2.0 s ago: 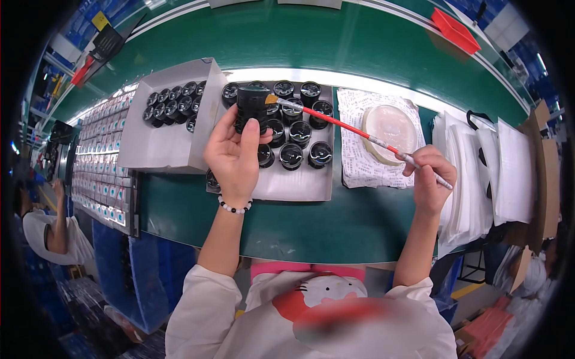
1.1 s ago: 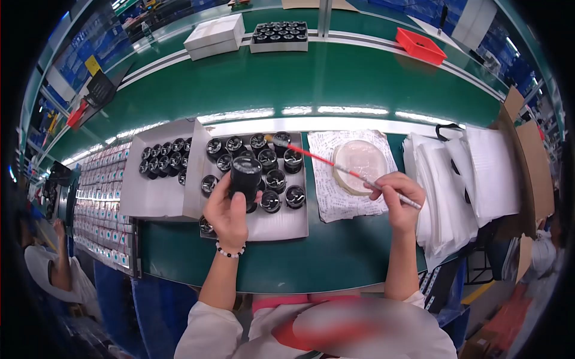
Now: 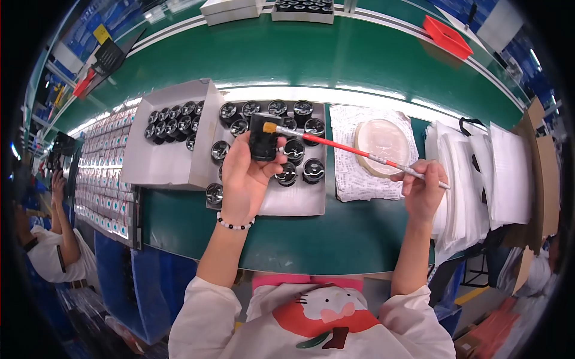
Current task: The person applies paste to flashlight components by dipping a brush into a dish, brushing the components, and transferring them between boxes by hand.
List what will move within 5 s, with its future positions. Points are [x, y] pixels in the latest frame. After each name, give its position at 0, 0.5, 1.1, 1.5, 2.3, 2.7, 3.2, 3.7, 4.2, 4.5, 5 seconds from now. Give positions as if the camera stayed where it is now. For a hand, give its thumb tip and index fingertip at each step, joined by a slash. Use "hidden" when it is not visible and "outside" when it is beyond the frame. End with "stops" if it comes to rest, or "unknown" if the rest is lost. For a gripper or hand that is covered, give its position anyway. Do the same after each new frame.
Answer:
red-handled paintbrush: [358, 153] [382, 142] [386, 137] [386, 140] [374, 160] [377, 166] [385, 164] [380, 169] [391, 153] [375, 165] [376, 169]
black flashlight head: [264, 137] [251, 140] [274, 136] [275, 140] [278, 142] [283, 141] [276, 141] [290, 147] [284, 143] [287, 150] [286, 142]
left hand: [238, 143]/[262, 130] [219, 150]/[247, 131] [269, 151]/[266, 141] [270, 163]/[283, 154] [286, 176]/[300, 173] [277, 173]/[294, 171] [273, 168]/[288, 166] [286, 178]/[301, 175] [279, 173]/[297, 168] [281, 174]/[300, 170] [278, 168]/[293, 163]
right hand: [434, 165]/[416, 169] [437, 160]/[424, 164] [455, 162]/[439, 161] [462, 183]/[443, 183] [454, 172]/[433, 187] [456, 178]/[435, 193] [466, 180]/[445, 194] [459, 179]/[437, 196] [469, 187]/[447, 197] [456, 177]/[433, 192] [458, 180]/[435, 197]

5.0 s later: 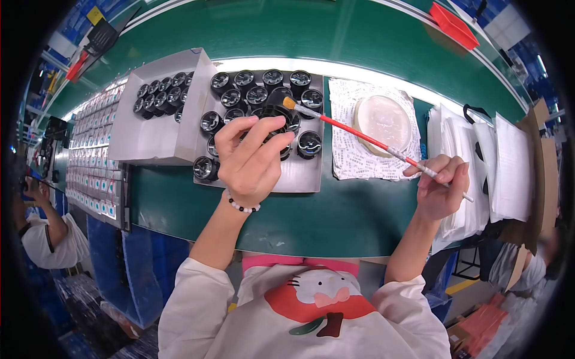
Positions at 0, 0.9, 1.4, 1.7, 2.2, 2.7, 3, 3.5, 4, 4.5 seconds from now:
red-handled paintbrush: [379, 144] [378, 157] [388, 142] [387, 147] [389, 147] [382, 150] [382, 155] [394, 138] [383, 145] [395, 147]
black flashlight head: [280, 109] [275, 109] [285, 110] [283, 109] [282, 111] [275, 112] [270, 108] [279, 108] [292, 119] [307, 125]
left hand: [270, 138]/[287, 132] [271, 127]/[262, 113] [272, 140]/[287, 129] [272, 137]/[286, 130] [276, 133]/[273, 119] [283, 129]/[257, 107] [278, 128]/[249, 103] [272, 130]/[276, 121] [289, 150]/[305, 143] [305, 163]/[316, 153]
right hand: [467, 165]/[442, 180] [444, 164]/[420, 178] [475, 168]/[450, 181] [472, 167]/[448, 183] [477, 176]/[452, 188] [471, 178]/[442, 190] [470, 179]/[440, 193] [486, 183]/[463, 191] [471, 167]/[445, 180] [479, 166]/[457, 182]

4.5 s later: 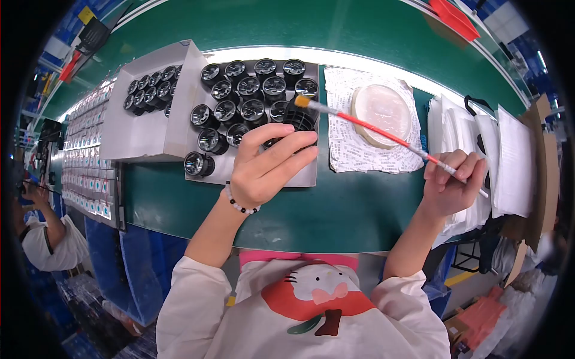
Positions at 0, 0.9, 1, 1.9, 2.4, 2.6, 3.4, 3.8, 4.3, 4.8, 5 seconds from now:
red-handled paintbrush: [395, 139] [415, 112] [402, 129] [403, 143] [447, 84] [446, 84] [385, 128] [379, 123] [420, 93] [442, 104] [408, 143]
black flashlight head: [300, 116] [308, 120] [305, 118] [301, 117] [265, 94] [254, 90] [268, 95] [270, 95] [227, 83] [237, 158] [278, 187]
left hand: [299, 157]/[310, 146] [304, 159]/[313, 152] [303, 156]/[311, 149] [298, 156]/[307, 146] [249, 116]/[235, 94] [214, 103]/[244, 99] [227, 98]/[268, 101] [231, 101]/[267, 103] [183, 109]/[226, 85] [225, 207]/[202, 154] [266, 242]/[234, 180]
right hand: [484, 161]/[461, 178] [490, 167]/[473, 170] [475, 169]/[465, 166] [466, 172]/[459, 174] [492, 164]/[483, 161] [488, 161]/[478, 156] [455, 163]/[447, 158] [446, 156]/[439, 154] [478, 158]/[468, 154] [463, 184]/[438, 170] [350, 222]/[381, 218]

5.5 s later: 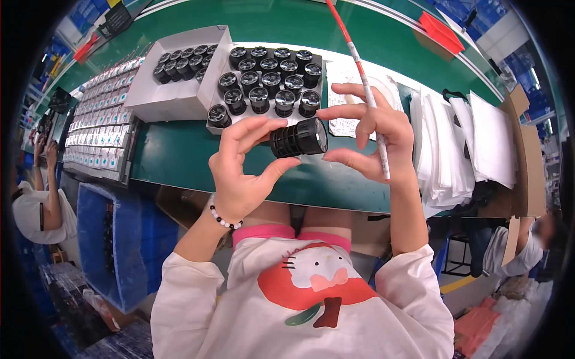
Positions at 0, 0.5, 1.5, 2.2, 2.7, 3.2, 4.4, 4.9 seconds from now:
red-handled paintbrush: [363, 77] [338, 77] [229, 59] [221, 77] [267, 27] [466, 88] hidden [472, 221]
black flashlight head: [299, 139] [288, 146] [242, 110] [240, 119] stops
black flashlight head: [201, 76] [201, 76] [201, 76] [201, 76] [201, 76] [204, 78] hidden [361, 213]
left hand: [297, 160]/[264, 119] [284, 167]/[251, 133] [188, 157]/[185, 147] [183, 157]/[181, 147] [168, 137]/[160, 129] [199, 92]/[187, 93] unknown
right hand: [328, 156]/[367, 143] [316, 160]/[350, 145] [247, 111]/[248, 94] [241, 117]/[236, 107] [253, 103]/[270, 89] [390, 155]/[425, 182] unknown

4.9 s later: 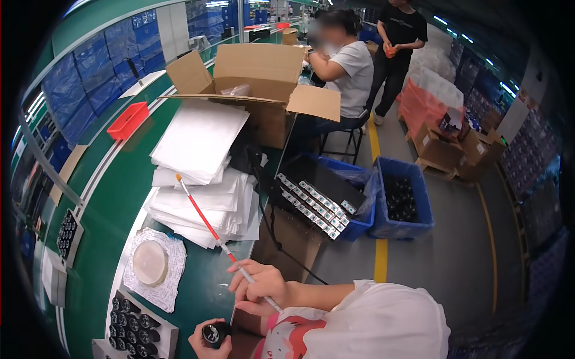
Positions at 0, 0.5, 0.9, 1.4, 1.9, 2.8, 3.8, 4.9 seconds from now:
red-handled paintbrush: [223, 246] [205, 256] [209, 253] [230, 271] [195, 299] [184, 303] [184, 287] [197, 289]
black flashlight head: [215, 334] [212, 315] [208, 314] [206, 309] [208, 311] [208, 314] [199, 310] [202, 309]
left hand: [229, 336]/[215, 322] [222, 320]/[214, 313] [220, 318]/[212, 309] [220, 316]/[213, 305] [220, 319]/[214, 308] [221, 321]/[213, 311] [205, 315]/[203, 306] [211, 316]/[207, 307]
right hand: [237, 303]/[258, 301] [267, 295]/[237, 271] [275, 296]/[249, 280] [295, 308]/[268, 295] [258, 331]/[232, 324] [247, 328]/[226, 325] [227, 285]/[215, 290] [234, 271]/[224, 287]

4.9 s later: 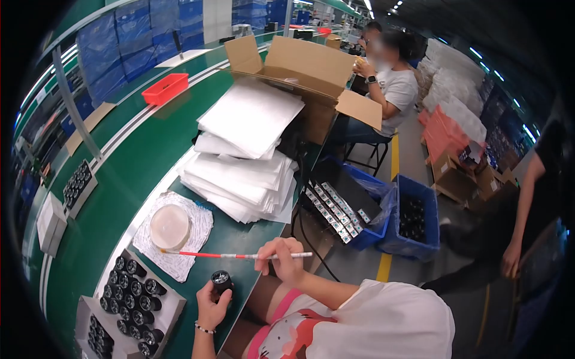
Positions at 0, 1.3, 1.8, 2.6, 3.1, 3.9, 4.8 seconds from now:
red-handled paintbrush: [235, 256] [197, 245] [177, 246] [175, 246] [171, 245] [184, 244] [181, 237]
right hand: [282, 241]/[264, 257] [210, 238]/[217, 243] [181, 243]/[188, 244] [178, 240]/[187, 243] [174, 239]/[183, 243] [176, 247]/[193, 246] [171, 241]/[188, 239]

